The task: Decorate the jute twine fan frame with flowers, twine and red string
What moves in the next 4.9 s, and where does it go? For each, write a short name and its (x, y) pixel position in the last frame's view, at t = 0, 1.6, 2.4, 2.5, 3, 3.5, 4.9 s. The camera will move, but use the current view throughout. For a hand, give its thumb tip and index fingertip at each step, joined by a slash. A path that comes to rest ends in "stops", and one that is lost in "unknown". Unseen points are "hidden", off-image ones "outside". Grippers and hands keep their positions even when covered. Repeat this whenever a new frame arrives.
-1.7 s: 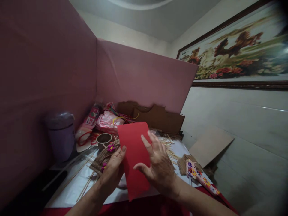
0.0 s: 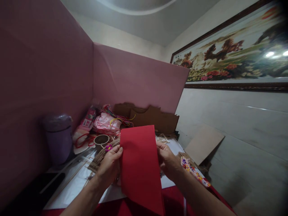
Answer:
red paper sheet: (140, 167) (109, 136) (114, 140) (118, 141) (145, 175) (139, 203) (145, 207)
left hand: (128, 149)/(128, 144) (97, 139)/(95, 136) (99, 139)/(98, 136) (102, 138)/(100, 136) (133, 153)/(133, 151) (136, 160)/(136, 160) (137, 163)/(136, 163)
right hand: (154, 140)/(147, 147) (146, 118)/(146, 114) (153, 119)/(152, 116) (154, 119)/(152, 115) (152, 145)/(150, 143) (154, 164)/(153, 161) (156, 167)/(153, 166)

